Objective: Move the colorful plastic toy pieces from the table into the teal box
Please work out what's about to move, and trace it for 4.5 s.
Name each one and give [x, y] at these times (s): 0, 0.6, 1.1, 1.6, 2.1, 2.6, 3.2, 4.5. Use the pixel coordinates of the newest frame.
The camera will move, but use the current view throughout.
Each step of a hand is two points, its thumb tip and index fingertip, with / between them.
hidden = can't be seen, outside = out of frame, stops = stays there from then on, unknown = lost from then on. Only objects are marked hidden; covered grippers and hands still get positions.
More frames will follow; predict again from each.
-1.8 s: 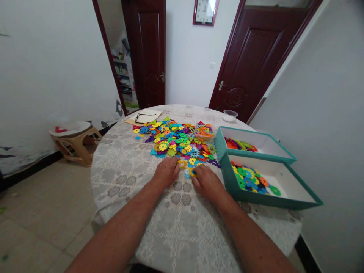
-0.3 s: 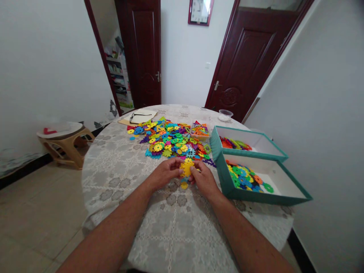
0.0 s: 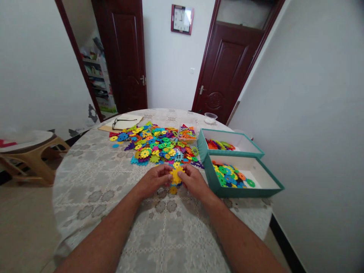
yellow plastic gear pieces: [176, 175] [217, 141] hidden hidden hidden hidden hidden hidden
handful of yellow and blue round pieces: [173, 189] [173, 189] [173, 189] [173, 184] [174, 184] [174, 185] [172, 184] [173, 177]
left hand: [174, 177]/[175, 172] [167, 174]/[169, 175] [173, 196]/[176, 183] [172, 188]/[175, 182] [172, 187]/[175, 182] [171, 187]/[174, 182] [173, 187]/[173, 182] [171, 182]/[178, 169]
right hand: [179, 173]/[178, 172] [216, 143]/[216, 139] [184, 178]/[181, 175] [183, 182]/[183, 179] [184, 182]/[182, 179] [182, 186]/[180, 183] [175, 186]/[174, 186] [178, 177]/[175, 175]

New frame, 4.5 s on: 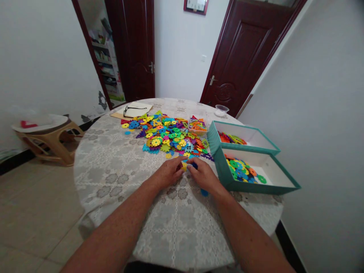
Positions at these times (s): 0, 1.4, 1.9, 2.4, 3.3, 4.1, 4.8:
handful of yellow and blue round pieces: [186, 165] [204, 193] [191, 163] [188, 165] [189, 164] [188, 168] [187, 169]
left hand: [182, 170]/[189, 159] [169, 161]/[174, 155] [180, 171]/[185, 163] [181, 170]/[178, 163] [180, 168]/[182, 163] [175, 162]/[178, 155] [173, 170]/[175, 163]
right hand: [188, 167]/[186, 164] [205, 197]/[204, 195] [192, 166]/[193, 162] [188, 165]/[188, 159] [188, 165]/[184, 158] [186, 169]/[184, 164] [186, 170]/[183, 167]

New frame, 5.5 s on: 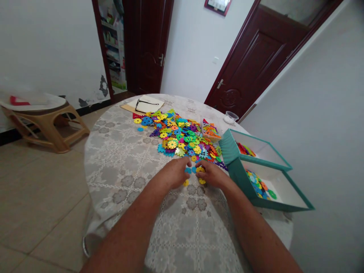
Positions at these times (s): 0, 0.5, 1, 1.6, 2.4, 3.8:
left hand: [186, 176]/[190, 168] [183, 182]/[188, 179] [183, 178]/[185, 176] [202, 170]/[210, 169] [190, 165]/[193, 163] [185, 160]/[184, 158]
right hand: [198, 174]/[196, 168] [197, 176]/[195, 173] [193, 177]/[193, 175] [203, 158]/[200, 162] [269, 161]/[266, 161] [258, 166]/[253, 165]

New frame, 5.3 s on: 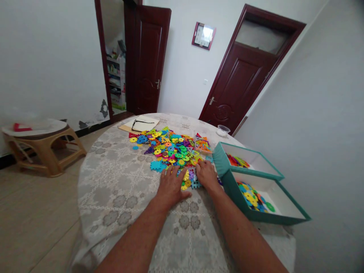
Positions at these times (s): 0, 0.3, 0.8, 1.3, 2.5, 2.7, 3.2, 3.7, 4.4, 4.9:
gray square toy piece: hidden hidden hidden [198, 193] [202, 201] [201, 211] [198, 215] [200, 193] [200, 187] [187, 189]
blue-gray square toy piece: [194, 180] [189, 186] [210, 185] [210, 185] [210, 185] [203, 184] [201, 175] [207, 178] [215, 186] [217, 186]
left hand: [189, 195]/[187, 169] [189, 196]/[188, 172] [192, 200]/[193, 176] [184, 185]/[190, 176] [186, 191]/[190, 178] [183, 185]/[186, 179] [182, 174]/[181, 170] [189, 173]/[183, 173] [198, 186]/[194, 187] [191, 170]/[189, 175]
right hand: [197, 167]/[196, 165] [193, 178]/[190, 172] [201, 178]/[201, 174] [209, 185]/[203, 179] [205, 195]/[202, 192] [202, 205]/[201, 203] [200, 207]/[199, 204] [204, 189]/[201, 188] [199, 182]/[197, 180] [203, 179]/[199, 176]

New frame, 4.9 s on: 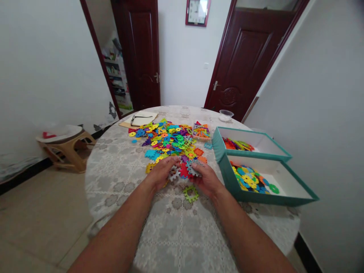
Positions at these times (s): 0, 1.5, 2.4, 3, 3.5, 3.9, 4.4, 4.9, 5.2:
gray square toy piece: [175, 174] [227, 138] [238, 143] stops
blue-gray square toy piece: [192, 168] [227, 138] [237, 142] stops
stack of orange, red and green square pieces: hidden hidden hidden [199, 170] [199, 169] [193, 170] [192, 177] [194, 196] [195, 194]
left hand: [179, 156]/[181, 161] [181, 174]/[182, 168] [174, 170]/[182, 163] [182, 165]/[183, 160] [181, 165]/[180, 167] [184, 169]/[187, 163] [185, 166]/[187, 165] [160, 163]/[152, 158] [162, 169]/[159, 161]
right hand: [191, 164]/[189, 162] [225, 141]/[222, 135] [196, 174]/[192, 172] [194, 170]/[194, 172] [199, 170]/[195, 166] [191, 167]/[191, 167] [192, 174]/[194, 175] [194, 198]/[188, 185] [196, 198]/[194, 191]

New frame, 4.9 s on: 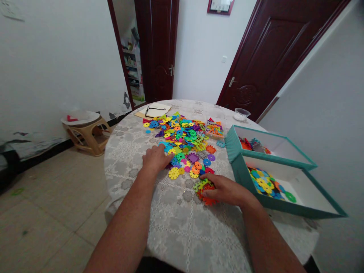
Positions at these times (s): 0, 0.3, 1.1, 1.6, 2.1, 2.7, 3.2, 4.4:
stack of orange, red and green square pieces: [206, 190] [207, 189] [208, 172] [204, 169] [261, 140] [252, 144] stops
mustard yellow square piece: hidden hidden [173, 144] [204, 162] [265, 137] hidden hidden hidden
lime green square frame piece: [198, 187] [198, 187] [198, 187] [198, 187] [198, 187] [198, 187] [200, 188] [193, 154]
left hand: [172, 154]/[164, 149] [173, 161]/[171, 152] [177, 143]/[175, 139] [197, 156]/[195, 161] [196, 190]/[203, 177] [190, 171]/[195, 169] [190, 168]/[193, 166] [180, 160]/[181, 156]
right hand: [205, 193]/[199, 179] [207, 193]/[205, 186] [203, 171]/[203, 167] [202, 169]/[202, 157] [260, 140]/[261, 135] [263, 133]/[262, 129] [200, 198]/[199, 185] [195, 156]/[193, 154]

